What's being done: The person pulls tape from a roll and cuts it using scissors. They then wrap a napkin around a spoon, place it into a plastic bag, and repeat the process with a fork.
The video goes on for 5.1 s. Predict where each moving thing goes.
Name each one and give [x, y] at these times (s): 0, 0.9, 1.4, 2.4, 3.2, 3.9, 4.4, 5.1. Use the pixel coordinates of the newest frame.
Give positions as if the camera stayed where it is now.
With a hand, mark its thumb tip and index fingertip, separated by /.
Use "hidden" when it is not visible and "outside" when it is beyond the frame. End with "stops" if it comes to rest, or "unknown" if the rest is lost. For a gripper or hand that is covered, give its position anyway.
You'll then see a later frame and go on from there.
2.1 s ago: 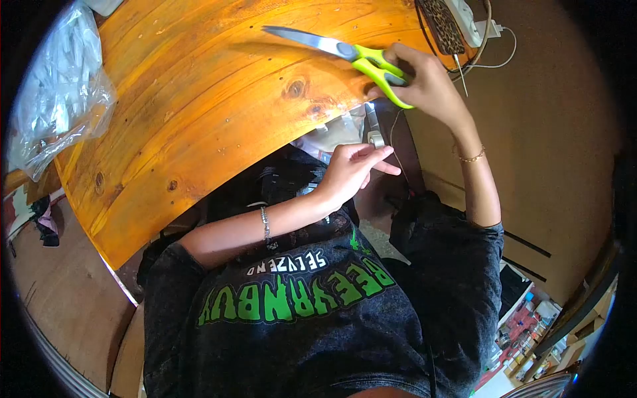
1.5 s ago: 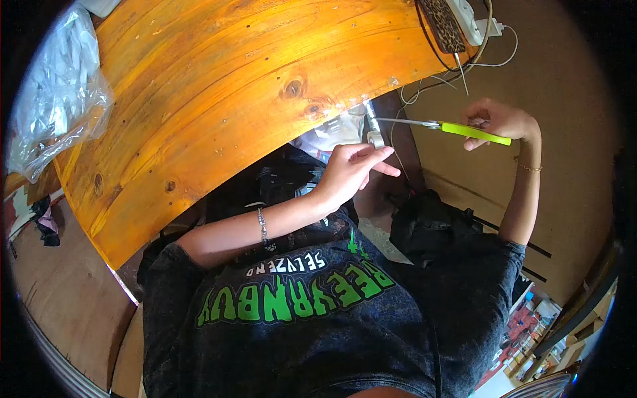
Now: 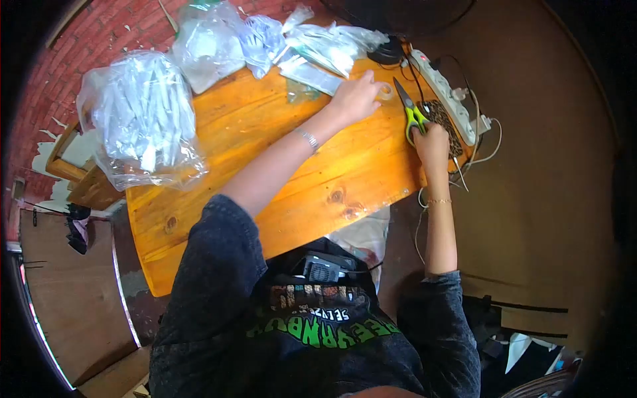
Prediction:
clear tape roll: [383, 92] hidden hidden [373, 80] stops
white plastic spoon: hidden hidden hidden [143, 35] [42, 117] [37, 121] [40, 117] [88, 64]
white paper napkin: hidden hidden hidden hidden [73, 66] [70, 63] [76, 57] [116, 51]
left hand: [377, 103]/[379, 88] [311, 129]/[313, 116] [309, 132]/[309, 122] [145, 43]/[157, 39] [73, 74]/[75, 105] [70, 72]/[67, 114] [75, 70]/[71, 108] [104, 58]/[114, 59]
right hand: [415, 127]/[425, 129] [327, 31]/[327, 30] [325, 13]/[326, 13] [203, 32]/[202, 27] [213, 36]/[213, 32] [220, 30]/[199, 31] [215, 30]/[206, 29] outside

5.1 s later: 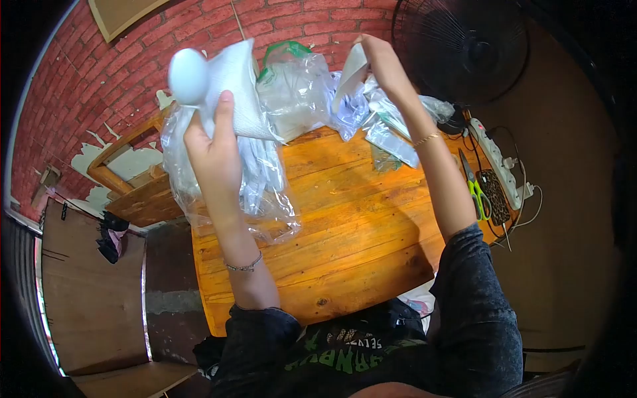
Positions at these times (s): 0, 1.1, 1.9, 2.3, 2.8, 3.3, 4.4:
white plastic spoon: [196, 95] [327, 102] [439, 100] [458, 112] [449, 111] [441, 118] [408, 153]
white paper napkin: [237, 92] [384, 128] [394, 138] [378, 120] [372, 116] [361, 112] [378, 124]
white paper napkin: [351, 72] [388, 117] [395, 119] [418, 127] [399, 129] [392, 131] [382, 128]
left hand: [224, 96]/[230, 99] [376, 124]/[369, 120] [383, 130]/[381, 124] [374, 125]/[357, 95] [368, 120]/[364, 89] [365, 117]/[376, 130] [391, 136]/[382, 133]
right hand: [359, 40]/[352, 50] [390, 79]/[406, 86] [414, 118]/[415, 122] [434, 123]/[430, 128] [416, 130]/[415, 137] [408, 134]/[407, 140] [396, 154]/[397, 141]

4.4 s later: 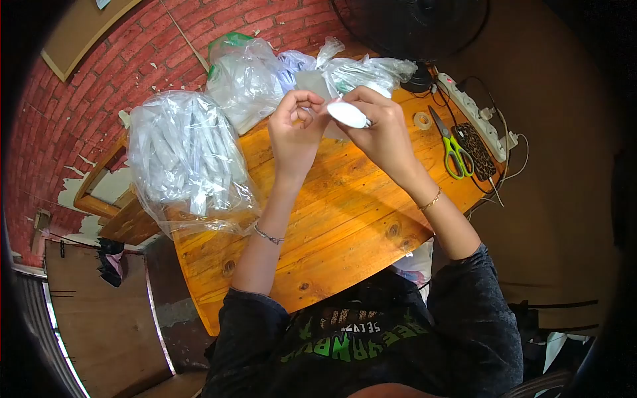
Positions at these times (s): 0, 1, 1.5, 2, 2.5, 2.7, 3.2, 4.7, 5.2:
white plastic spoon: [354, 117] [376, 88] [398, 72] [398, 74] [401, 83] [377, 90] [389, 89] [390, 69] [355, 90]
white paper napkin: [315, 95] [336, 128] [321, 124] [330, 132] [320, 137] [325, 135] [327, 134] [331, 130] [337, 140]
white paper napkin: [320, 98] [343, 125] [351, 109] [355, 110] [343, 109] [341, 116] [342, 122] [350, 115] hidden
left hand: [332, 104]/[322, 102] [321, 102]/[324, 106] [276, 96]/[307, 91] [325, 111]/[324, 103] [311, 107]/[314, 101] [310, 96]/[321, 94] [325, 111]/[324, 102] [307, 100]/[320, 105] [313, 109]/[335, 109]
right hand: [341, 121]/[339, 107] [333, 96]/[334, 104] [362, 81]/[354, 86] [369, 80]/[361, 81] [358, 98]/[353, 96] [352, 107]/[355, 90] [349, 105]/[349, 104] [361, 91]/[368, 94] [323, 120]/[338, 125]

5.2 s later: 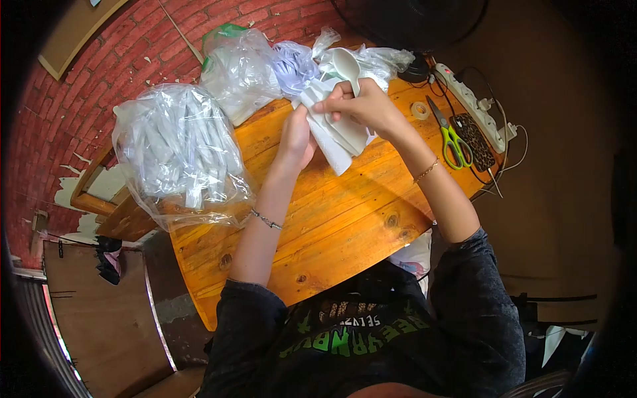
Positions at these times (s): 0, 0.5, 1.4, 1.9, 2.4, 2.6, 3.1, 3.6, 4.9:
white plastic spoon: [352, 79] [340, 88] [386, 58] [369, 92] [373, 77] [376, 77] [378, 80] [375, 73] [310, 112]
white paper napkin: [334, 129] [321, 132] [333, 123] [333, 143] [342, 135] [336, 128] [333, 125] [337, 129] [280, 174]
left hand: [309, 98]/[332, 98] [314, 96]/[331, 98] [320, 96]/[308, 73] [336, 106]/[308, 87] [336, 102]/[319, 86] [324, 94]/[307, 80] [327, 96]/[310, 72] [334, 104]/[317, 73] [258, 164]/[268, 153]
right hand: [320, 109]/[335, 114] [320, 112]/[331, 119] [375, 78]/[380, 74] [338, 100]/[337, 88] [336, 93]/[340, 87] [337, 94]/[340, 89] [337, 106]/[342, 99] [335, 104]/[347, 95] [290, 150]/[314, 136]

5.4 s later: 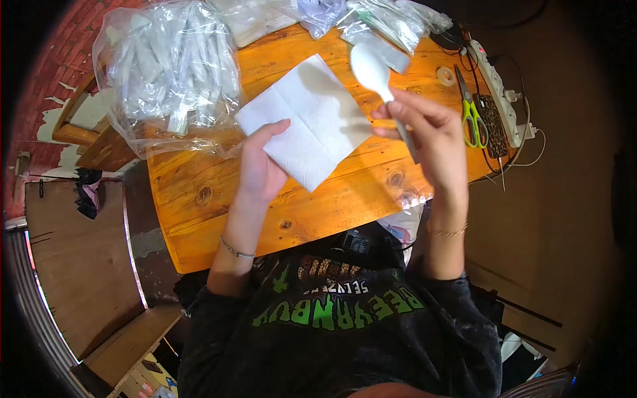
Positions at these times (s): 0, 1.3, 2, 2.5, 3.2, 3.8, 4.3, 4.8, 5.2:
white plastic spoon: [385, 94] [331, 113] [330, 111] hidden hidden [341, 172] [348, 162] [345, 163] [340, 156]
white paper napkin: [304, 121] [304, 134] [296, 135] [291, 146] [299, 147] [302, 146] [309, 148] [307, 145] [300, 143]
left hand: [286, 121]/[294, 101] [265, 157]/[291, 115] [274, 147]/[289, 118] [279, 122]/[302, 98] [305, 128]/[305, 113] [311, 136]/[303, 117] [318, 138]/[305, 115] [321, 141]/[312, 120] unknown
right hand: [396, 104]/[383, 87] [353, 134]/[350, 136] [353, 143]/[353, 119] [349, 162]/[334, 143] [336, 160]/[336, 156] [343, 171]/[342, 170] outside outside [319, 0]/outside

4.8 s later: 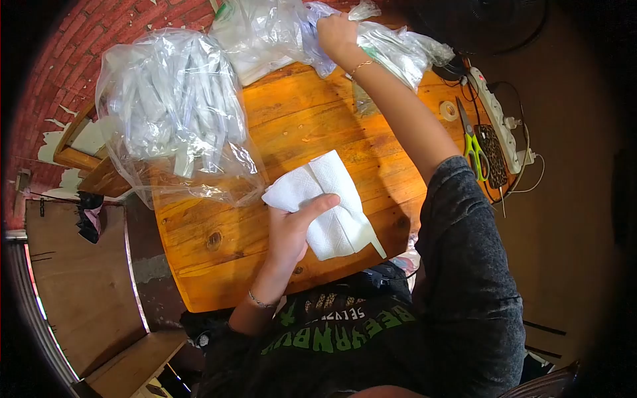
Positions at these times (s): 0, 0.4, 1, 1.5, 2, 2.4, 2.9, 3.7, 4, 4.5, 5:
white plastic spoon: [358, 221] [354, 215] [346, 206] hidden hidden hidden hidden hidden hidden hidden hidden
white paper napkin: [321, 204] [314, 202] [303, 199] [311, 201] [312, 198] [306, 203] [312, 206] [322, 204] [322, 208] [321, 220] [315, 221]
white plastic fork: hidden hidden [361, 65] [350, 192] [350, 194] [348, 199] [356, 202] [363, 198] [363, 197] [344, 208] hidden
right hand: [327, 31]/[326, 29] [323, 34]/[327, 30] [397, 84]/[384, 100] [373, 214]/[370, 208] [375, 217]/[383, 217] [369, 221]/[379, 224] [365, 225]/[363, 209] [375, 217]/[373, 204] [377, 215]/[376, 202] [377, 224]/[378, 204] [367, 239]/[367, 217]

